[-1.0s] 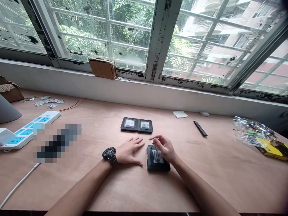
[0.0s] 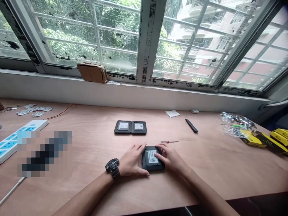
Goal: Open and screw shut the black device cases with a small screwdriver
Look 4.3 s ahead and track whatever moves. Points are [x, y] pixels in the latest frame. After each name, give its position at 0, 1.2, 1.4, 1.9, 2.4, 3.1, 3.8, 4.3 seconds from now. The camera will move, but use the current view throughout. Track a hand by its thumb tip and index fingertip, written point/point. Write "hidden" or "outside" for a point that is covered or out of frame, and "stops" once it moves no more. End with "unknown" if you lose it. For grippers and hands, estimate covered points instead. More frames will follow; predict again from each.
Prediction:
black case cover with label: [153, 157] [150, 157] [150, 157] [158, 146] [157, 156] stops
black case base with circuit board: [153, 161] [150, 160] [150, 160] [139, 155] [129, 158] [138, 156] stops
left hand: [150, 178]/[149, 143] [145, 173]/[144, 140] [144, 173]/[143, 139] [140, 174]/[135, 144] [127, 173]/[125, 144] [129, 171]/[129, 144] [127, 172]/[129, 145] unknown
right hand: [156, 154]/[155, 147] [144, 148]/[152, 146] [145, 147]/[154, 147] [157, 140]/[162, 141] [168, 156]/[166, 159] [170, 155]/[166, 150] [169, 172]/[166, 144] [168, 172]/[165, 144]

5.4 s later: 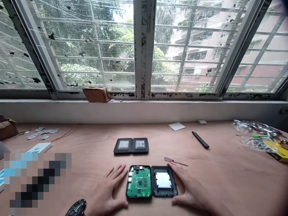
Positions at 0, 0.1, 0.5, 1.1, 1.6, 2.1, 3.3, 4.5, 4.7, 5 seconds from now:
small red-handled screwdriver: [174, 161] [174, 161] [174, 161] [174, 161] [174, 161] [174, 161] [174, 161] [174, 161] [167, 160] [169, 159]
black case cover with label: [164, 181] [165, 181] [175, 175] [179, 170] [150, 180] [149, 181] [149, 181] [153, 178] [153, 180] [153, 183]
black case base with circuit board: [139, 182] [139, 182] [146, 181] [151, 185] [151, 185] [151, 185] [149, 187] [153, 185] [153, 186] [154, 189]
left hand: [127, 206]/[129, 168] [128, 206]/[129, 167] [134, 202]/[138, 163] [135, 183]/[137, 164] [135, 177]/[137, 166] [134, 177]/[137, 165] [134, 177]/[137, 165] [142, 200]/[150, 194] [142, 195]/[144, 183] [145, 212]/[145, 172]
right hand: [176, 204]/[170, 164] [176, 203]/[169, 164] [184, 180]/[180, 154] [185, 160]/[173, 147] [143, 199]/[138, 166] [143, 202]/[139, 168] [144, 208]/[139, 167] [157, 187]/[152, 165] [168, 162]/[166, 153] [168, 158]/[171, 158]

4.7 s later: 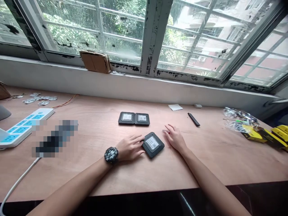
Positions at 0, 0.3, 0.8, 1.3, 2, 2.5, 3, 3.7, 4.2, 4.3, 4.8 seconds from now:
small red-handled screwdriver: [165, 131] [166, 131] [163, 132] [161, 135] [148, 132] [149, 133] [149, 133] [166, 126] [162, 132] [164, 133] [165, 131]
black case cover with label: [153, 143] [153, 145] [152, 145] [152, 145] [152, 145] [152, 145] [152, 145] [148, 143] [145, 144] [137, 143] [106, 124]
black case base with circuit board: [153, 147] [153, 149] [153, 149] [153, 149] [153, 149] [153, 149] [153, 149] [148, 147] [145, 147] [138, 146] [106, 127]
left hand: [144, 152]/[145, 145] [146, 161]/[146, 138] [143, 152]/[143, 135] [138, 142]/[135, 142] [133, 137]/[135, 135] [133, 137]/[134, 135] [133, 139]/[131, 140] [136, 157]/[143, 151] [150, 157]/[154, 141] [142, 155]/[146, 141] [111, 132]/[112, 122]
right hand: [165, 132]/[164, 127] [166, 130]/[167, 130] [165, 126]/[162, 121] [161, 130]/[161, 126] [151, 125]/[150, 126] [153, 125]/[150, 127] [150, 128]/[152, 128] [163, 127]/[164, 126] [159, 133]/[159, 133] [160, 134]/[159, 135] [160, 134]/[159, 132]

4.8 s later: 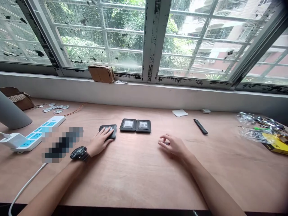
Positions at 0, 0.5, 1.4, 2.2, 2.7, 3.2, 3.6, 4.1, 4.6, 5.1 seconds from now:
small red-handled screwdriver: [164, 140] [171, 143] [171, 143] [164, 141] [163, 139] [167, 132] [167, 139] [161, 143] [160, 141] [149, 139]
black case cover with label: [108, 131] [114, 124] [127, 124] stops
black case base with circuit board: [108, 134] [114, 127] [127, 126] stops
black case cover with label: [144, 125] [144, 125] [147, 156] [149, 155] [149, 154] [149, 152] [151, 153] stops
black case base with circuit board: [144, 128] [144, 128] [146, 160] [149, 160] [149, 158] [148, 155] [151, 156] stops
left hand: [113, 139]/[114, 129] [120, 132]/[122, 123] [136, 131]/[139, 126] [145, 171]/[146, 142] [147, 170]/[148, 143] [136, 147]/[137, 135] [147, 158]/[147, 142] [146, 165]/[147, 142] [147, 174]/[147, 143] [138, 161]/[139, 141]
right hand: [161, 143]/[161, 140] [147, 142]/[143, 137] [147, 185]/[144, 164] [164, 142]/[163, 143] [164, 140]/[162, 141] [167, 134]/[165, 130] [173, 134]/[170, 133] [164, 138]/[162, 137] [161, 136]/[160, 137] [153, 133]/[150, 134]

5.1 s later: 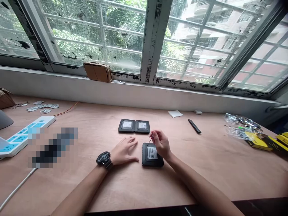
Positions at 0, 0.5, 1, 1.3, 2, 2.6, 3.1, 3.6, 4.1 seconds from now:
small red-handled screwdriver: [151, 139] [148, 137] [165, 132] [164, 141] [172, 140] stops
black case cover with label: [153, 154] [153, 154] [153, 154] [152, 154] [150, 153] [149, 153] [150, 151] [168, 148] [166, 155]
black case base with circuit board: [153, 158] [153, 158] [153, 158] [152, 158] [149, 157] [149, 157] [148, 156] [139, 160] [144, 153]
left hand: [139, 162]/[138, 142] [139, 158]/[139, 142] [138, 160]/[139, 143] [144, 172]/[145, 141] [147, 167]/[145, 138] [145, 167]/[143, 138] [146, 167]/[144, 136] [133, 177]/[130, 154] [142, 168]/[138, 139]
right hand: [154, 133]/[151, 134] [151, 132]/[146, 128] [163, 134]/[162, 133] [164, 144]/[163, 143] [146, 148]/[155, 144] [144, 147]/[153, 144] [147, 147]/[156, 144] [170, 150]/[169, 150] [177, 156]/[172, 157]

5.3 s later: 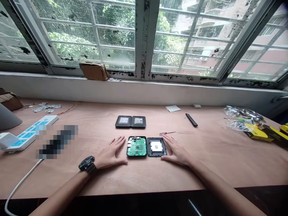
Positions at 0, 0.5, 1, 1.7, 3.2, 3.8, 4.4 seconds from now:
black case cover with label: [157, 146] [170, 142] [144, 145] [143, 147] [143, 148] [144, 146] [144, 144]
black case base with circuit board: [137, 147] [147, 147] [144, 150] [144, 150] [143, 151] [144, 150] [144, 147]
left hand: [126, 162]/[126, 138] [138, 161]/[140, 134] [127, 135]/[124, 122] [128, 137]/[127, 124] [128, 137]/[129, 126] [125, 134]/[126, 127] [127, 138]/[129, 132]
right hand: [163, 158]/[162, 136] [174, 145]/[175, 129] [139, 159]/[134, 137] [138, 159]/[136, 139] [140, 162]/[134, 140] [146, 165]/[139, 137] [145, 157]/[146, 135]

